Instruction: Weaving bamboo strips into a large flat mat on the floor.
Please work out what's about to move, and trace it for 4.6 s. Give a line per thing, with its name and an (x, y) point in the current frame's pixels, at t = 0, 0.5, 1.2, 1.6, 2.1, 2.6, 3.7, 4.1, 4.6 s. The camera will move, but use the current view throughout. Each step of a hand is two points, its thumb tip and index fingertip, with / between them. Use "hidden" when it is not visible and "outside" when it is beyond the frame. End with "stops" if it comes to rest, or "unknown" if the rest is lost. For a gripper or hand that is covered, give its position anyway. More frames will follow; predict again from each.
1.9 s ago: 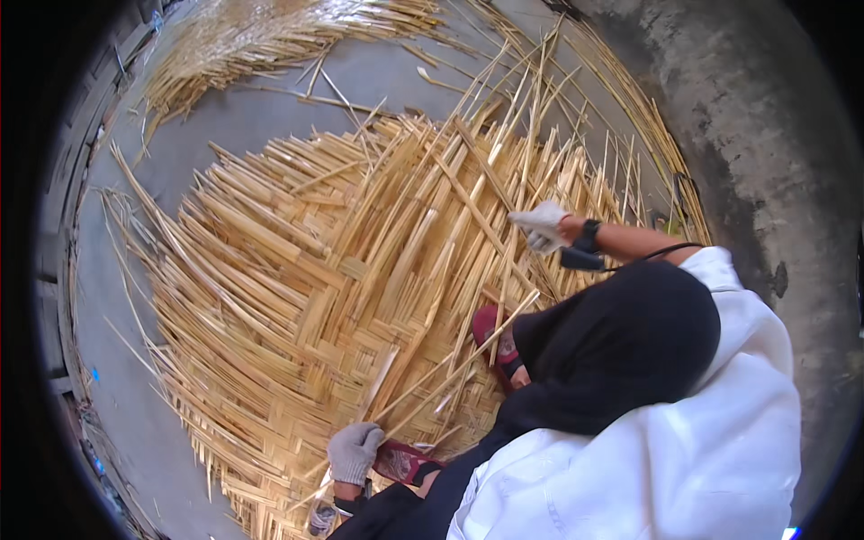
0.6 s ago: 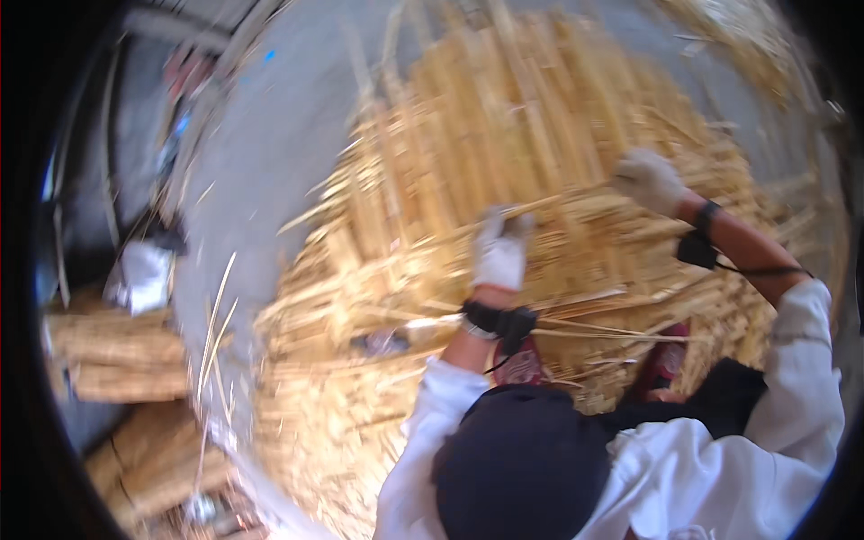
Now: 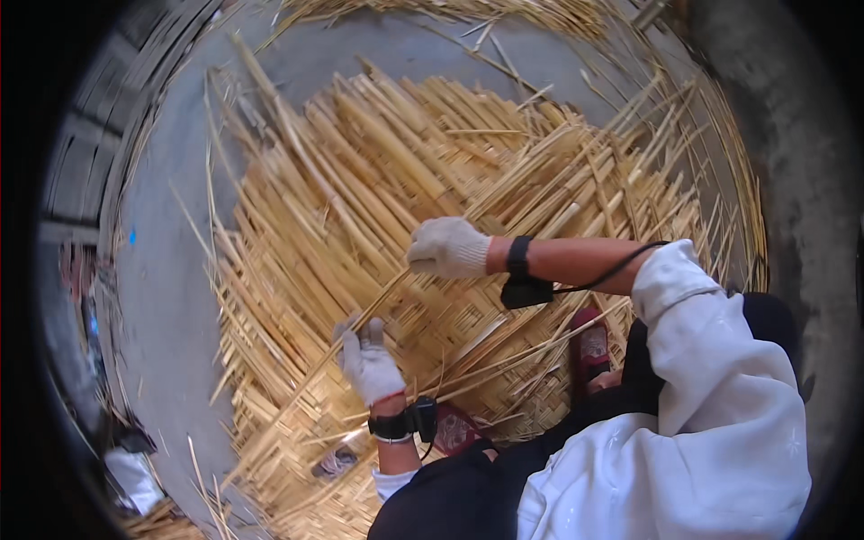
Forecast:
long flat bamboo strip: (371, 308) (369, 311) (346, 386) (355, 372) (353, 152) (621, 59) (525, 54) (402, 94) (457, 122)
small bunch of thin bamboo strips: (486, 369) (486, 369) (486, 369) (486, 369) (436, 372) (332, 235) (379, 269) (325, 198) hidden
left hand: (345, 334)/(346, 320) (342, 338)/(338, 327) (406, 358)/(398, 348) (394, 353)/(391, 350) (454, 372)/(455, 351) (300, 335)/(291, 316) (391, 276)/(395, 260) (446, 113)/(456, 114) (492, 134)/(502, 140)
right hand: (419, 262)/(422, 259) (417, 271)/(415, 268) (434, 346)/(457, 353) (429, 331)/(432, 329) (456, 127)/(471, 128) (636, 79)/(632, 83) (606, 116)/(600, 129) (489, 131)/(497, 129) (587, 31)/(405, 95)

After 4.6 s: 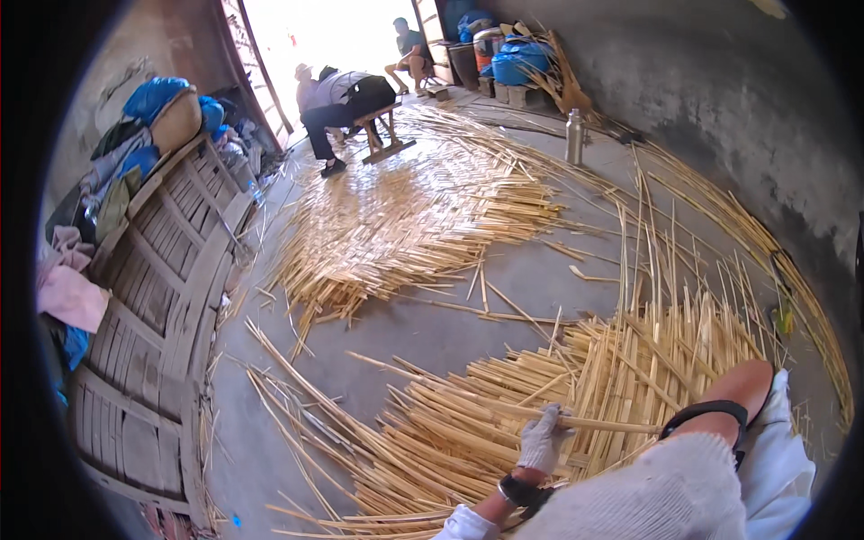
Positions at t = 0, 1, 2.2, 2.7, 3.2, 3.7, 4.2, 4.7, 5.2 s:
long flat bamboo strip: (520, 412) (621, 468) (632, 470) (623, 446) (646, 452) (646, 447) (646, 441) (659, 436) (631, 429)
bundle of long bamboo strips: hidden (778, 446) (771, 473) (775, 471) (813, 445) (762, 506) (745, 521) (793, 484) hidden
left hand: (550, 409)/(558, 406) (619, 446)/(617, 447) (637, 421)/(635, 409) (621, 422)/(628, 401) (666, 408)/(661, 398) (659, 399)/(652, 401) (653, 410)/(655, 401) (674, 384)/(668, 387) (642, 374)/(640, 377)
right hand: (625, 534)/(549, 532) (798, 371)/(797, 361) (766, 476)/(775, 464) (771, 477)/(788, 453) (812, 440)/(812, 439) (765, 505)/(766, 499) (747, 520)/(749, 517) (793, 482)/(794, 479) unknown

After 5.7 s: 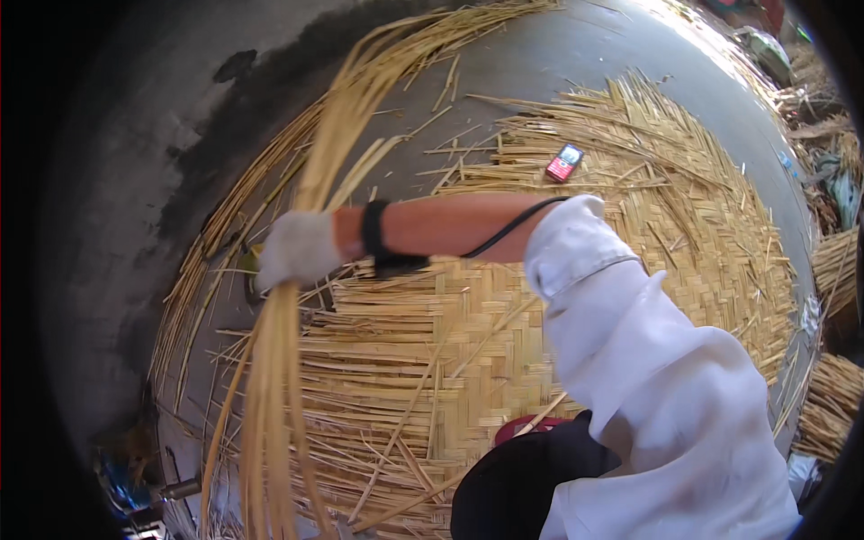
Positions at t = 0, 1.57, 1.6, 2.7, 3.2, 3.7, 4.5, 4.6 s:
long flat bamboo strip: (398, 510) hidden hidden hidden hidden hidden outside outside
bundle of long bamboo strips: (297, 250) (531, 235) stops
thin bamboo strip: hidden (545, 221) (541, 206) (481, 213) (481, 213) (481, 213) hidden hidden
long split bamboo strip: hidden hidden hidden (625, 146) (601, 131) (621, 180) (556, 212) (498, 242)
left hand: (349, 518)/(351, 513) (285, 468)/(286, 461) (286, 466)/(286, 459) (280, 408)/(283, 406) (271, 420)/(275, 421) (271, 483)/(274, 479) outside outside
right hand: (291, 281)/(283, 281) (616, 308)/(611, 311) (622, 290)/(617, 294) (609, 176)/(610, 138) (601, 148)/(597, 115) (617, 182)/(623, 184) (548, 217)/(556, 212) (517, 214)/(518, 201)

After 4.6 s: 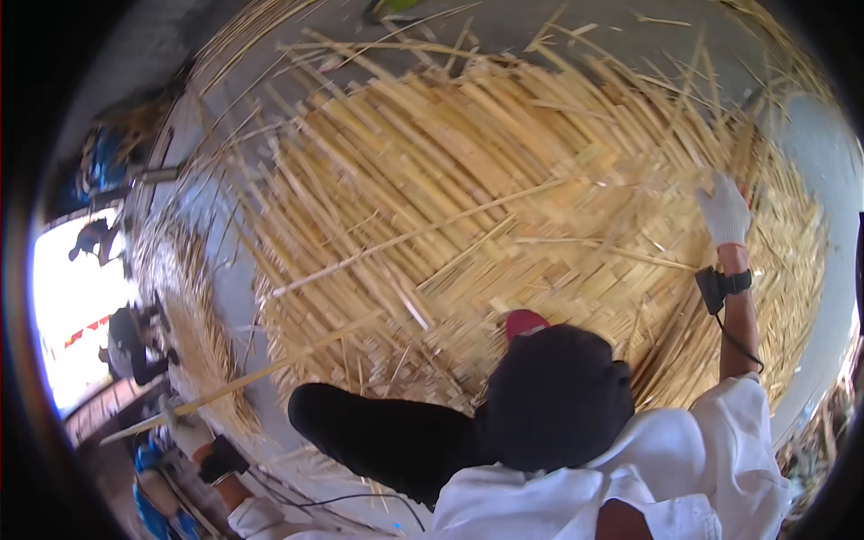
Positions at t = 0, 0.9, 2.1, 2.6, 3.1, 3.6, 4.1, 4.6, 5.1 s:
long flat bamboo strip: (223, 391) (343, 359) hidden hidden hidden hidden hidden hidden hidden
long split bamboo strip: (661, 182) (378, 282) (438, 247) (412, 340) (400, 366) (296, 435) (306, 425) (268, 396) (280, 365)
left hand: (172, 406)/(171, 397) (347, 363)/(340, 357) (413, 410)/(415, 407) (281, 456)/(271, 447) (378, 381)/(383, 372) (269, 431)/(270, 420) (287, 421)/(288, 409) (271, 393)/(270, 384) (313, 353)/(310, 343)
right hand: (698, 186)/(707, 178) (478, 276)/(471, 262) (500, 254)/(496, 243) (529, 283)/(527, 277) (500, 282)/(488, 272) (456, 345)/(469, 334) (400, 334)/(414, 329) (358, 381)/(357, 366) (369, 343)/(376, 342)

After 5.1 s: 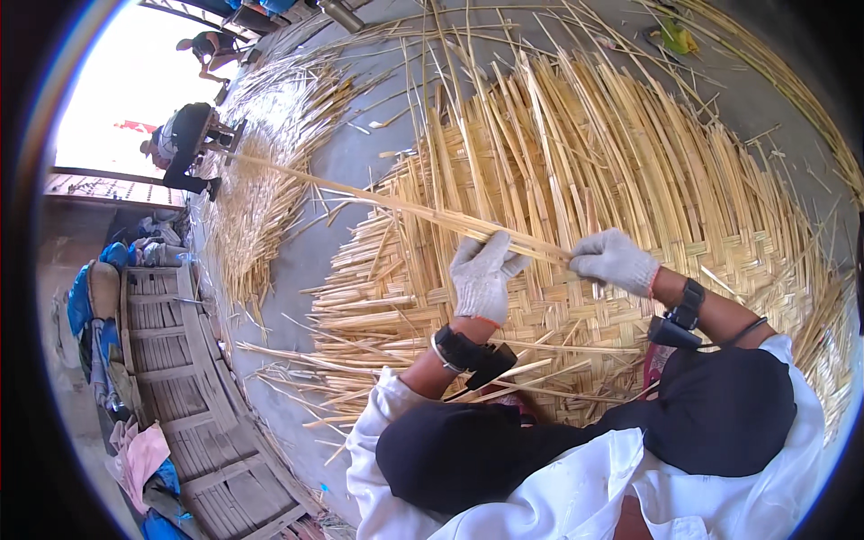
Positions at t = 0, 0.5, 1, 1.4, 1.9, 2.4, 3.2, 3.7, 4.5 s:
long split bamboo strip: (452, 220) (488, 252) (502, 263) (483, 261) (574, 270) hidden hidden hidden hidden
pair of flat bamboo strips: hidden hidden hidden hidden hidden (595, 111) (561, 157) (549, 148) (552, 168)
left hand: (501, 237)/(498, 227) (507, 249)/(506, 247) (502, 256)/(502, 257) (505, 261)/(504, 256) (562, 281)/(564, 245) (557, 160)/(547, 161) (570, 208)/(575, 212) (572, 203)/(574, 202) (630, 227)/(629, 225)
right hand: (575, 265)/(573, 270) (579, 259)/(585, 256) (590, 267)/(590, 264) (576, 284)/(575, 284) (642, 278)/(639, 273) (649, 187)/(651, 185) (622, 172)/(624, 171) (644, 215)/(650, 208) (644, 238)/(646, 222)

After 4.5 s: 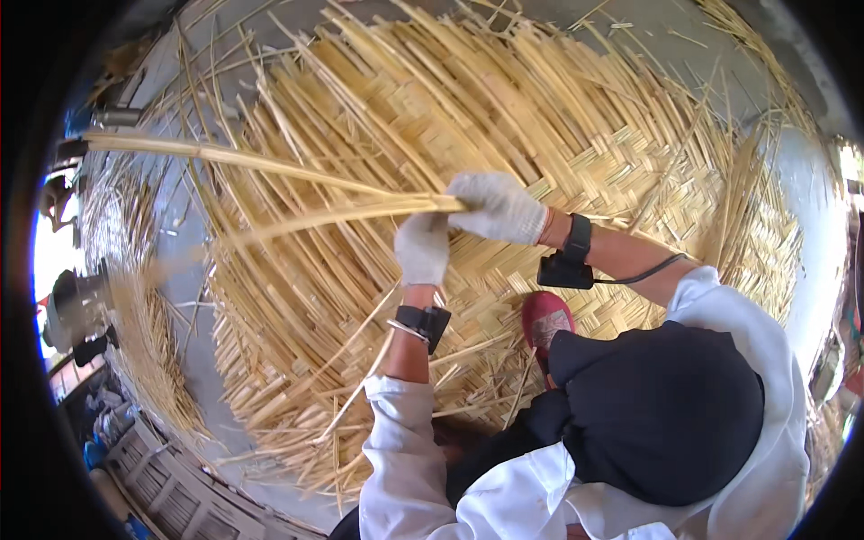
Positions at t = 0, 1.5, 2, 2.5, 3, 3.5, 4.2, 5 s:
pair of flat bamboo strips: (317, 196) (390, 157) hidden hidden hidden hidden hidden hidden
pair of narrow bamboo strips: hidden hidden (447, 114) (501, 102) (503, 96) (504, 93) (459, 81) (446, 111)
left hand: (435, 210)/(436, 206) (451, 217)/(446, 220) (529, 189)/(511, 183) (509, 172)/(491, 189) (508, 175)/(493, 191) (510, 181)/(496, 193) (524, 175)/(511, 178) (516, 214)/(511, 192)
right hand: (451, 224)/(446, 203) (540, 173)/(546, 168) (551, 170)/(561, 164) (537, 133)/(544, 125) (530, 130)/(550, 128) (520, 154)/(515, 139) (537, 143)/(520, 130) (561, 160)/(572, 155)

